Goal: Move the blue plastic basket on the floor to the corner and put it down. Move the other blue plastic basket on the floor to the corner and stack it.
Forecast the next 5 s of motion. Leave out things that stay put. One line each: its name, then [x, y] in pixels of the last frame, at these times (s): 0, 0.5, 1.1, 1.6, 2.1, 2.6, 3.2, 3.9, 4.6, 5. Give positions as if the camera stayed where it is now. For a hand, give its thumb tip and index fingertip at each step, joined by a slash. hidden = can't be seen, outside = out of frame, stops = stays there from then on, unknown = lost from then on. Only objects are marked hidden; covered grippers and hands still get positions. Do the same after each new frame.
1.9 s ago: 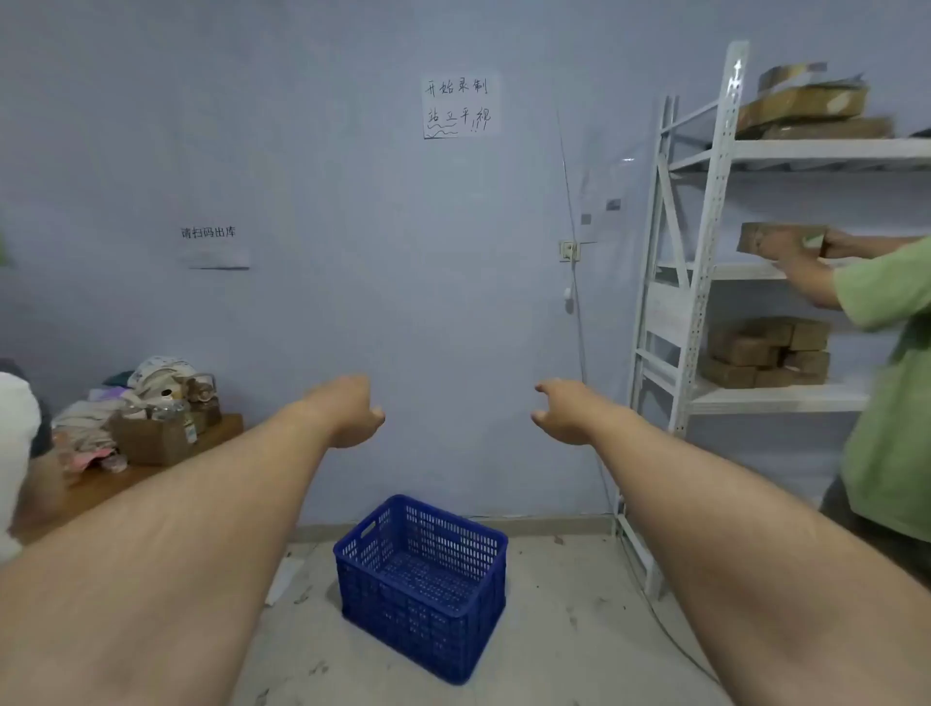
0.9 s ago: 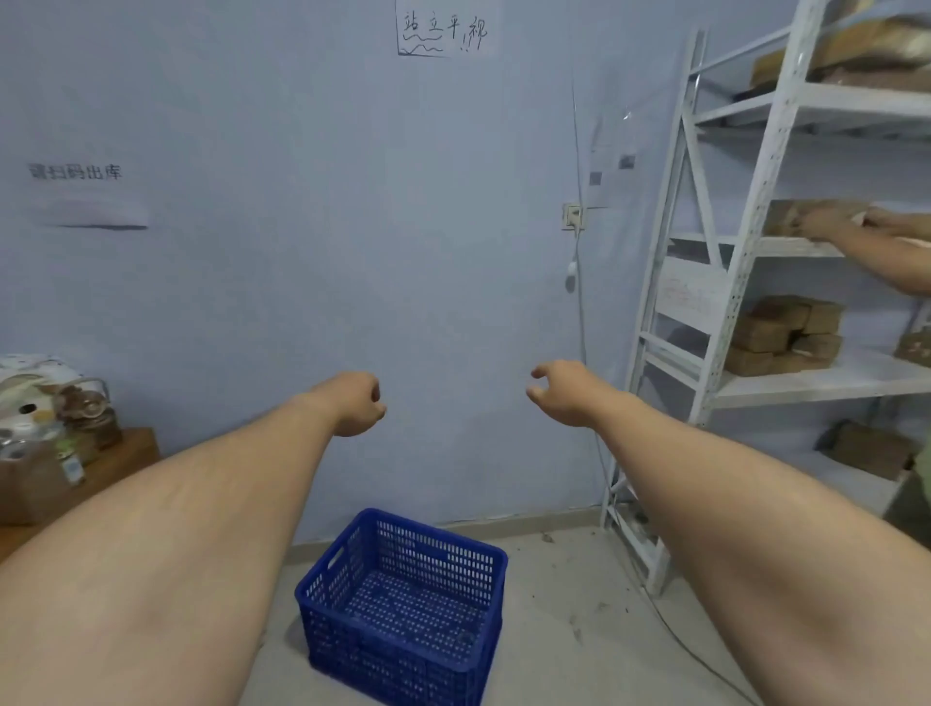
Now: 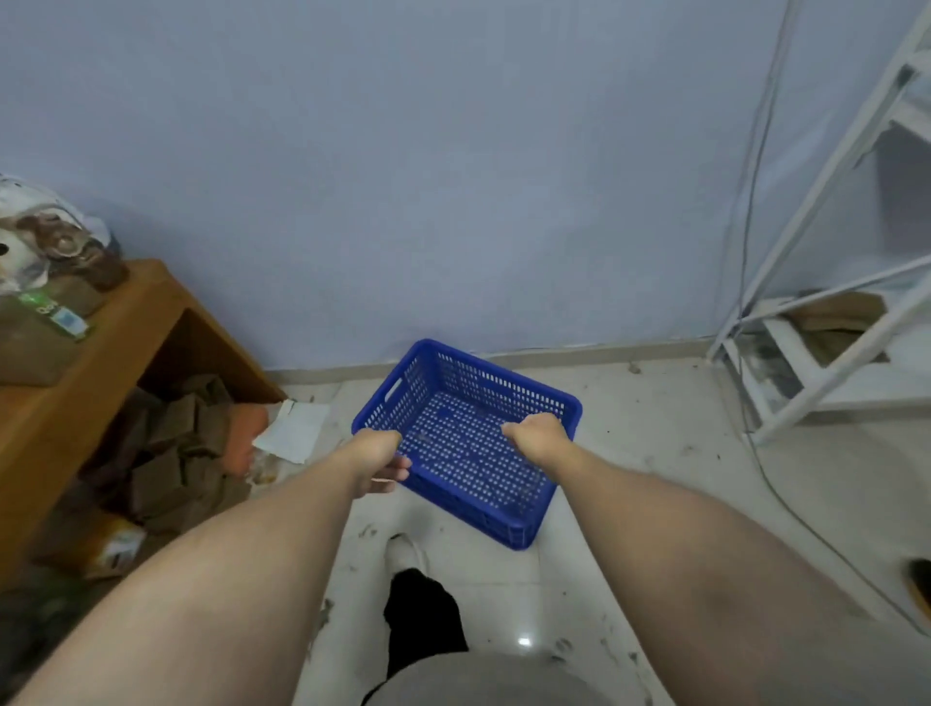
blue plastic basket: [465, 440] [465, 440] [464, 431] [470, 404] [468, 391] [549, 439] stops
left hand: [398, 442]/[407, 452] [411, 388]/[413, 398] [420, 471]/[426, 450] [435, 458]/[454, 439] [422, 440]/[434, 431] [438, 419]/[437, 421] [503, 201]/[489, 191] [811, 286]/[790, 294] unknown
right hand: [508, 432]/[516, 442] [501, 394]/[502, 398] [505, 505]/[522, 526] [553, 456]/[566, 456] [510, 432]/[509, 431] [507, 419]/[503, 424] [586, 199]/[597, 195] outside unknown

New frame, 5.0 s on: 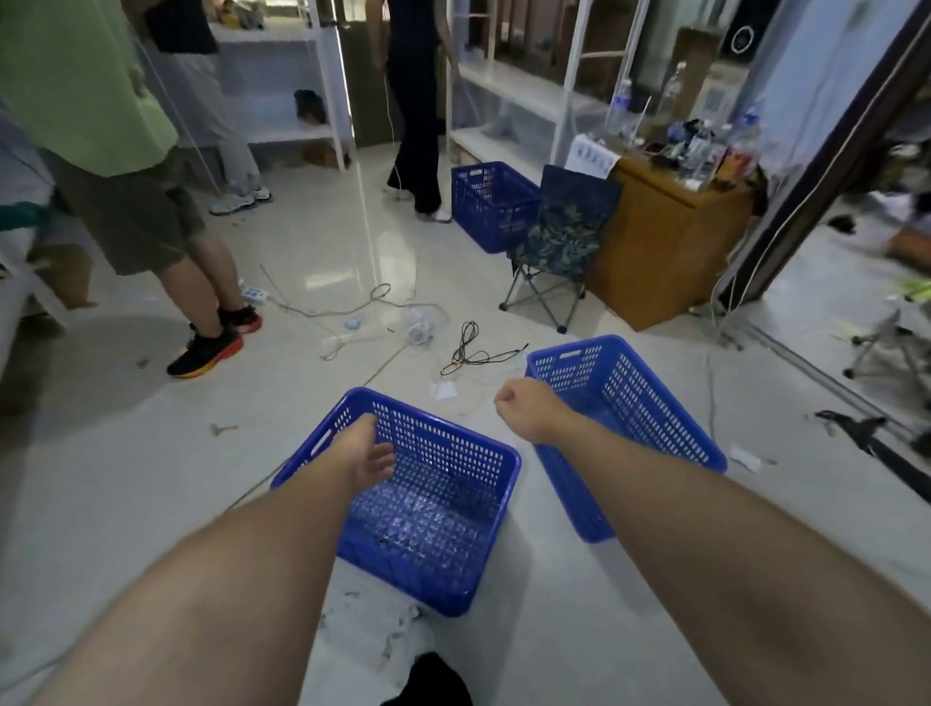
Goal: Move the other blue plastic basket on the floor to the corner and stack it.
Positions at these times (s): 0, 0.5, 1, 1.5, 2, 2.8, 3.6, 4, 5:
blue plastic basket: [415, 498] [415, 498] [415, 498] [402, 527] [336, 491] outside hidden hidden hidden
left hand: [382, 420]/[389, 435] [365, 391]/[376, 404] [371, 462]/[377, 467] [365, 539]/[361, 544] [269, 525]/[268, 530] unknown
right hand: [506, 405]/[501, 422] [468, 350]/[463, 356] [430, 387]/[428, 393] [439, 428]/[439, 425] [361, 364]/[361, 361] outside unknown

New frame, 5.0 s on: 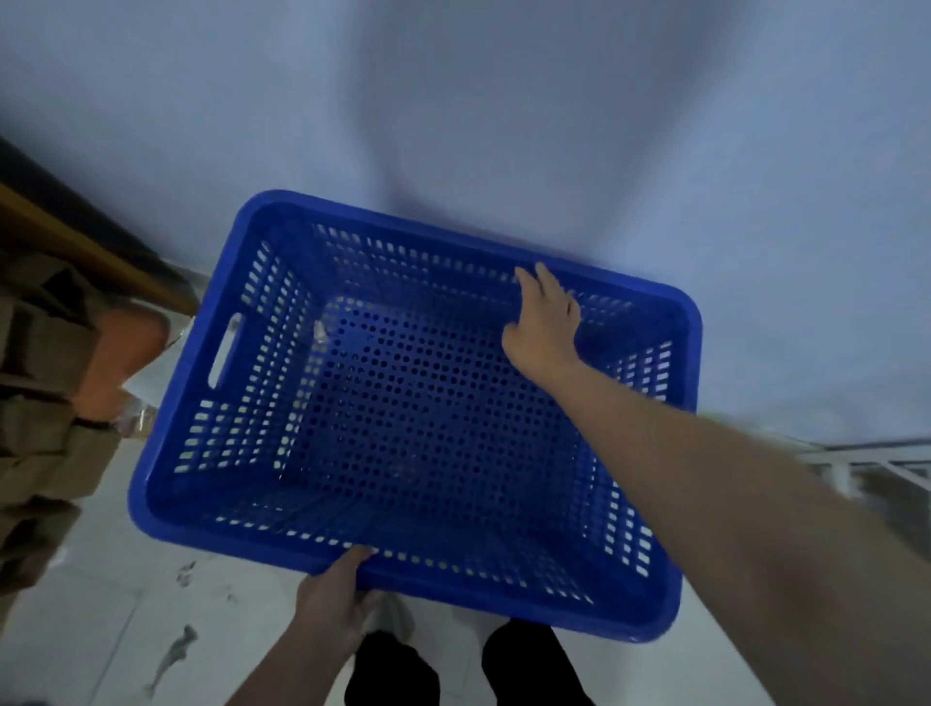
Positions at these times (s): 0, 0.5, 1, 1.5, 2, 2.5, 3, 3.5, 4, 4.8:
blue plastic basket: [429, 408] [437, 398] [443, 400] [469, 414] [463, 431] [464, 430] [465, 429] [463, 423] [468, 428] [439, 536]
right hand: [515, 329]/[522, 272] [649, 527]/[644, 530] [680, 541]/[687, 539] [700, 541]/[705, 541] [694, 545]/[709, 549] [689, 555]/[713, 564] [686, 567]/[707, 575] [633, 585]/[679, 555] [560, 644]/[539, 608] [809, 682]/outside

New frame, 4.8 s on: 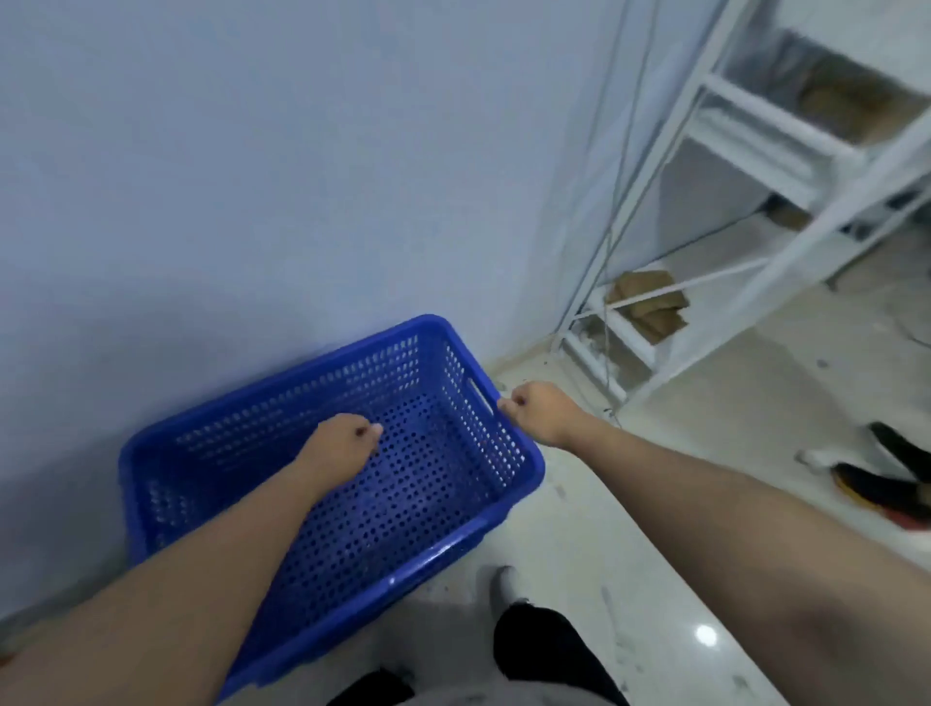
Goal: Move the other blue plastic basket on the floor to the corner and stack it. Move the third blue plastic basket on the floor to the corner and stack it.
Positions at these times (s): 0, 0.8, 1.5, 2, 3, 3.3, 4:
left hand: [378, 428]/[366, 454] outside unknown
right hand: [501, 401]/[518, 424] outside unknown

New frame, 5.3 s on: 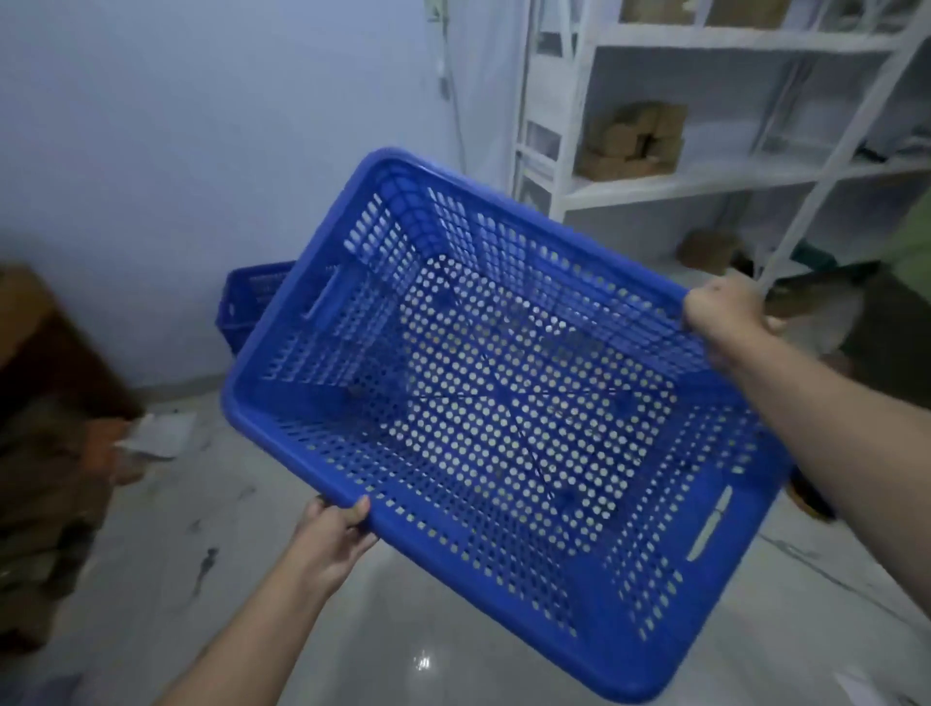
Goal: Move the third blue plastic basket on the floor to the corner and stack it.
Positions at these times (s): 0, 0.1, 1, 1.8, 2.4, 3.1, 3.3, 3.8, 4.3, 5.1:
blue plastic basket: [502, 408] [464, 389] [354, 284] [316, 233] [312, 237] [299, 245] [293, 228] [289, 218] [291, 212] [284, 210]
left hand: [371, 506]/[365, 483] [342, 498]/[336, 472] [280, 344]/[281, 345] [228, 254]/[229, 258] [239, 247]/[237, 251] [179, 247]/[172, 245] [185, 252]/[174, 253] [184, 219]/[184, 226] [191, 219]/[188, 223] [184, 222]/[178, 221]
right hand: [691, 309]/[689, 310] [618, 283]/[621, 288] [414, 167]/[407, 170] [357, 140]/[350, 142] [336, 167]/[328, 166] [366, 210]/[360, 188] [375, 208]/[370, 187] [383, 211]/[390, 210] [384, 201]/[390, 200] [384, 211]/[385, 207]

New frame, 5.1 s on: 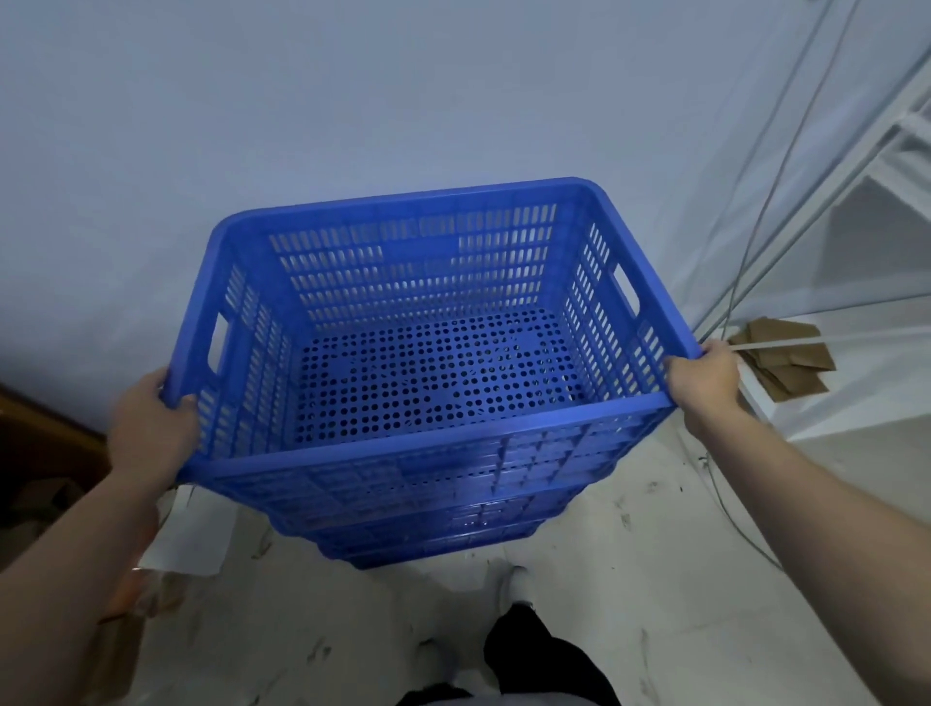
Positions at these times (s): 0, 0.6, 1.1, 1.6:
left hand: [194, 393]/[180, 376] [268, 392]/[270, 393] [319, 473]/[306, 457] [297, 462]/[287, 448]
right hand: [673, 364]/[681, 358] [639, 340]/[633, 352] [545, 421]/[565, 408] [555, 420]/[556, 402]

